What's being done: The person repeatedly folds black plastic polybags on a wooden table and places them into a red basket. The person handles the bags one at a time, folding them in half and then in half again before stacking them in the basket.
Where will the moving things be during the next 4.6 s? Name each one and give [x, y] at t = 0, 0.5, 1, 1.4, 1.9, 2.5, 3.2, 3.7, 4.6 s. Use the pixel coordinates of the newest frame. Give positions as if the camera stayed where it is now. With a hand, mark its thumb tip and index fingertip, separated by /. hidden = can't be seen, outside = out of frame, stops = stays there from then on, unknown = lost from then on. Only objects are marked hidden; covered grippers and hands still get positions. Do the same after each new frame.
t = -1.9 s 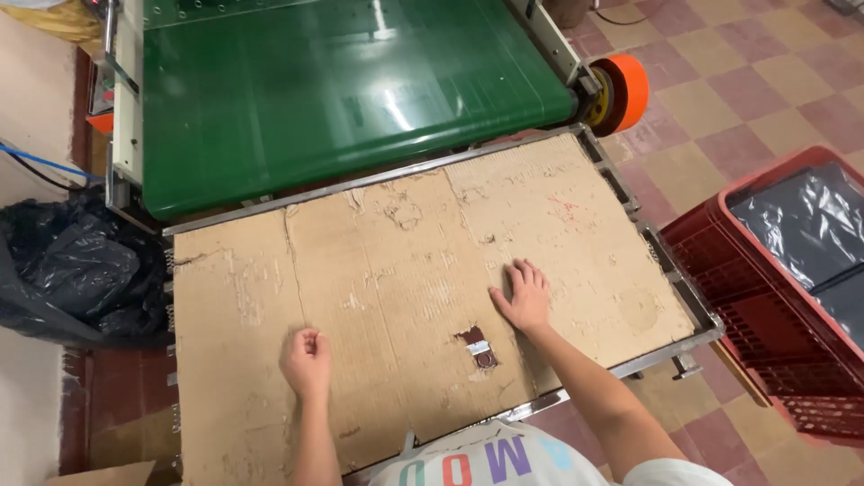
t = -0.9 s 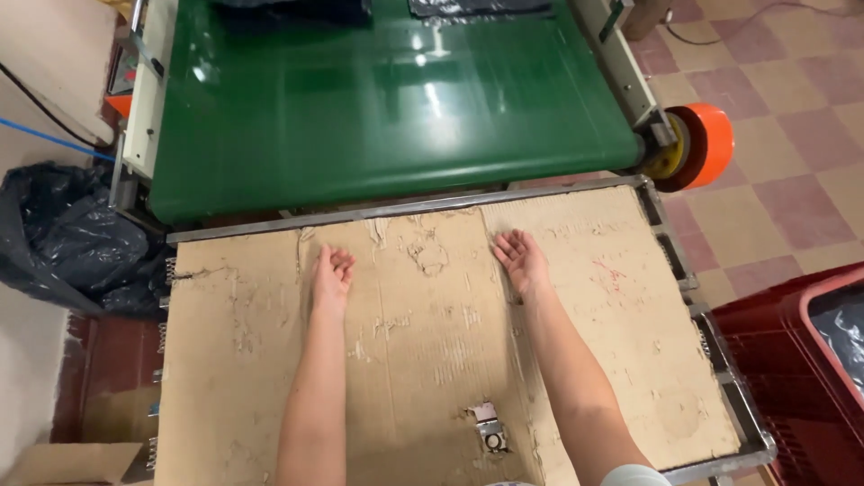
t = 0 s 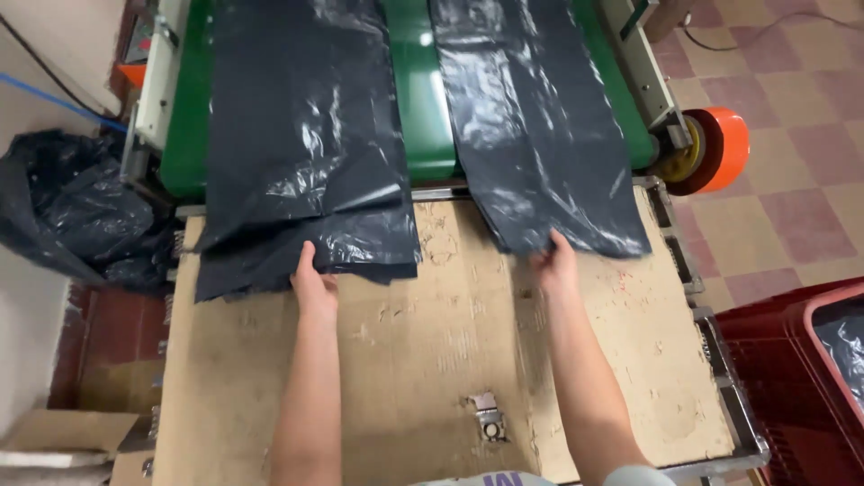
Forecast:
black plastic polybag: [308, 135] [296, 268] [293, 296] [289, 330] [289, 327] [301, 324] [319, 415] [342, 431] [363, 326]
black plastic polybag: [540, 115] [555, 221] stops
left hand: [310, 234]/[297, 256] outside [311, 383]/[296, 378] outside/[294, 463] [282, 400]/[282, 382] [356, 440]/[362, 419] outside [173, 371]/[170, 355] [343, 322]/[328, 305]
right hand: [549, 225]/[550, 233] [444, 357]/[402, 379] [409, 402]/[422, 377] [388, 403]/[389, 382] [382, 394]/[401, 379] [419, 392]/[426, 374] outside/[468, 481] [487, 340]/[515, 329] [403, 235]/[431, 215]

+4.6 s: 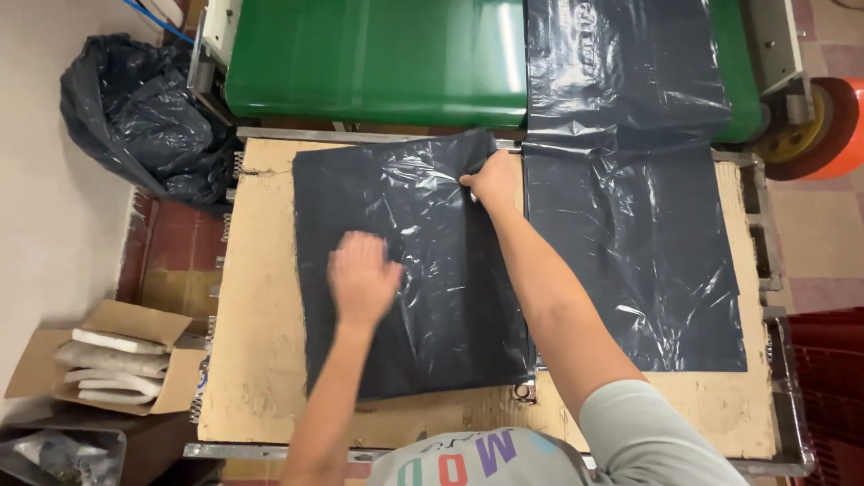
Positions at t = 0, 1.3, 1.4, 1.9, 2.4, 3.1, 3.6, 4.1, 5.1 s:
black plastic polybag: [412, 267] [408, 343] [406, 347] [395, 343] [406, 383] [434, 341] [400, 340] stops
black plastic polybag: [628, 169] [628, 169] [628, 169] [628, 169] [628, 169] [628, 169] [616, 198] [616, 184] [652, 370]
left hand: [391, 260]/[379, 241] [321, 279]/[283, 264] [382, 288]/[362, 265] [363, 402]/[336, 349] [395, 412]/[388, 405] [376, 316]/[362, 323] [397, 318]/[372, 303] [616, 382]/[612, 333] [509, 450]/[560, 414]
right hand: [461, 181]/[494, 163] [434, 341]/[412, 324] [410, 320]/[398, 290] [446, 314]/[461, 277] [413, 452]/[398, 431] [460, 367]/[464, 369] [703, 335]/[732, 332] [710, 286]/[713, 272] outside

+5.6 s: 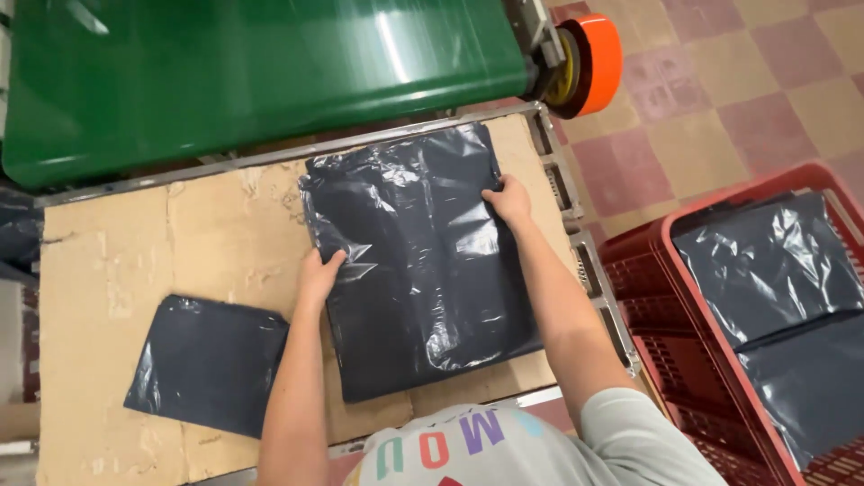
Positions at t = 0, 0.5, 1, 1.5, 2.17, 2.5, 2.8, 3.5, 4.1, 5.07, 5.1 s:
black plastic polybag: [209, 364] [209, 364] [209, 364] [209, 364] [209, 364] [209, 364] [209, 364] [209, 364] [201, 403] [236, 383] [240, 382]
black plastic polybag: [421, 259] [428, 258] [431, 269] [439, 324] [440, 327] [442, 318] [457, 343] [497, 320] [270, 342] [255, 375] [260, 377]
left hand: [343, 246]/[332, 251] [393, 257]/[367, 235] [385, 248]/[411, 250] [348, 281]/[345, 280] [431, 342]/[413, 303] [393, 401]/[388, 395] [461, 391]/[449, 389] [449, 303]/[430, 291] [169, 375]/[146, 373] [215, 381]/[202, 356] [217, 392]/[210, 367]
right hand: [484, 192]/[498, 181] [481, 186]/[510, 171] [485, 197]/[485, 187] [527, 314]/[527, 317] [443, 307]/[447, 271] [442, 386]/[442, 337] [461, 419]/[445, 401] [518, 360]/[516, 360] [298, 373]/[304, 365] [259, 397]/[285, 313] [269, 401]/[285, 324]

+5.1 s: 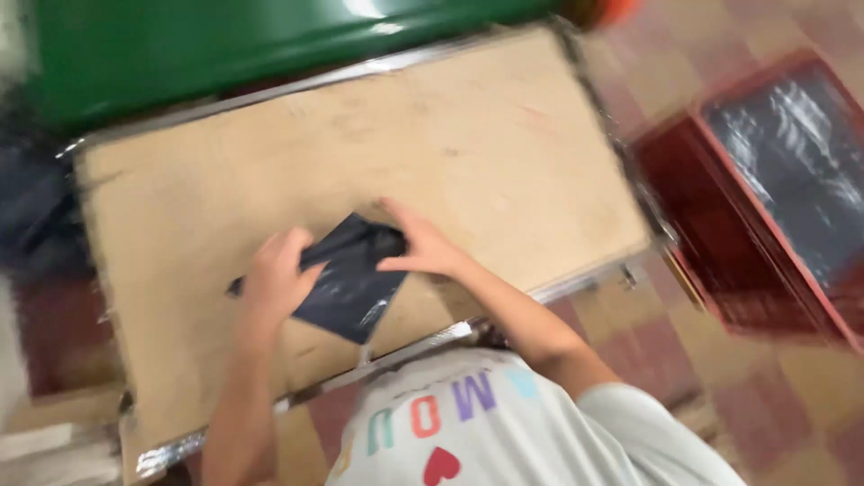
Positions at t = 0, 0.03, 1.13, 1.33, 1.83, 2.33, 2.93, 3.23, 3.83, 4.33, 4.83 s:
black plastic polybag: [344, 274] [354, 271] [733, 134] [752, 134] [725, 139] [720, 144] [744, 130] stops
black plastic polybag: hidden hidden hidden hidden hidden hidden hidden hidden outside [167, 23] [220, 196]
black plastic polybag: hidden hidden hidden hidden hidden hidden hidden hidden outside outside [444, 60]
left hand: [321, 270]/[310, 242] [332, 272]/[326, 244] [733, 98]/[724, 93] [743, 108]/[755, 90] [746, 187]/[733, 122] [755, 179]/[734, 124] [430, 184]/[422, 181] [288, 167]/[288, 170] [198, 104]/[220, 109] [211, 149]/[229, 170] [248, 365]/[270, 378]
right hand: [375, 269]/[380, 195] [389, 266]/[387, 201] [818, 149]/[828, 149] [836, 138]/outside [750, 111]/[786, 70] [743, 114]/[774, 71] [565, 134]/[564, 121] [450, 122]/[447, 121] [425, 53]/[419, 72] [447, 77]/[448, 89] [398, 230]/[376, 252]

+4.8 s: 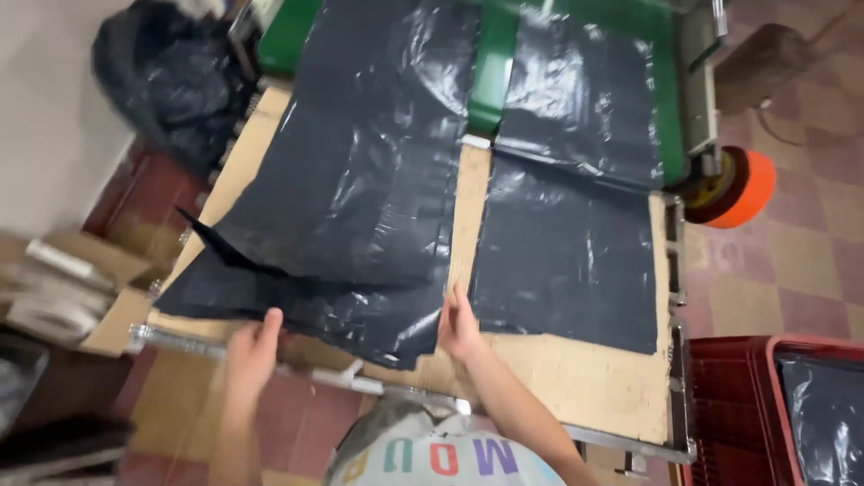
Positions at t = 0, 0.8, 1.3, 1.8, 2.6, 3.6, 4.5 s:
black plastic polybag: [354, 175] [335, 198] [295, 244] [290, 246] [362, 211] [339, 255] [339, 310]
left hand: [276, 311]/[281, 334] [341, 348]/[318, 313] [156, 401]/[171, 383] [171, 179]/[194, 184] [286, 163]/[262, 159] [236, 188]/[271, 201] [319, 299]/[320, 308]
right hand: [454, 286]/[426, 292] [390, 320]/[396, 290] [452, 382]/[438, 347] [454, 257]/[460, 245] [427, 156]/[457, 151] [419, 282]/[419, 277] [336, 372]/[333, 357]

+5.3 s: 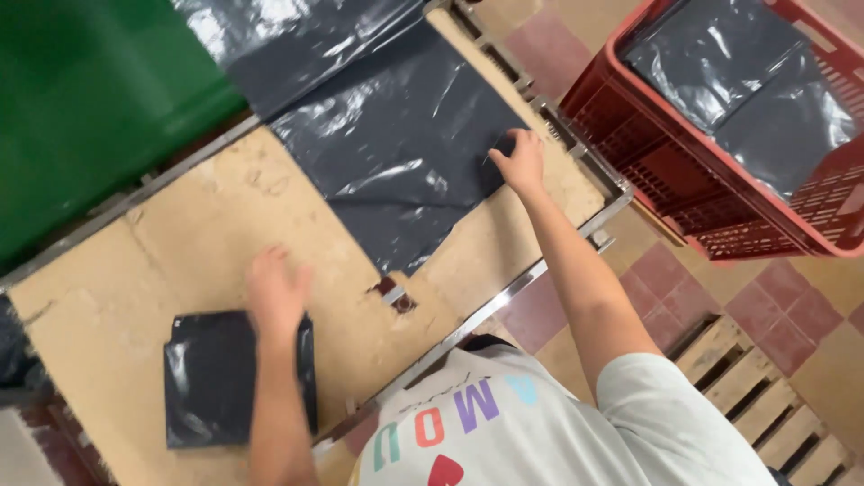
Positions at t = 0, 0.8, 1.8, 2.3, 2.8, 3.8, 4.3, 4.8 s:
black plastic polybag: [365, 94] [364, 75] [351, 80] [362, 79] [359, 86] [447, 210] [381, 184] [383, 183]
left hand: [300, 268]/[279, 254] [428, 241]/[389, 224] [452, 219]/[450, 194] [468, 190]/[460, 193] [485, 219]/[478, 216] [398, 398]/[401, 365] [154, 217]/[157, 196] [297, 202]/[291, 214]
right hand: [489, 154]/[507, 136] [458, 84]/[459, 77] [484, 132]/[491, 112] [530, 168]/[534, 157] [503, 143]/[523, 137] [667, 202]/[627, 196] [469, 63]/[472, 45] [413, 66]/[423, 60]

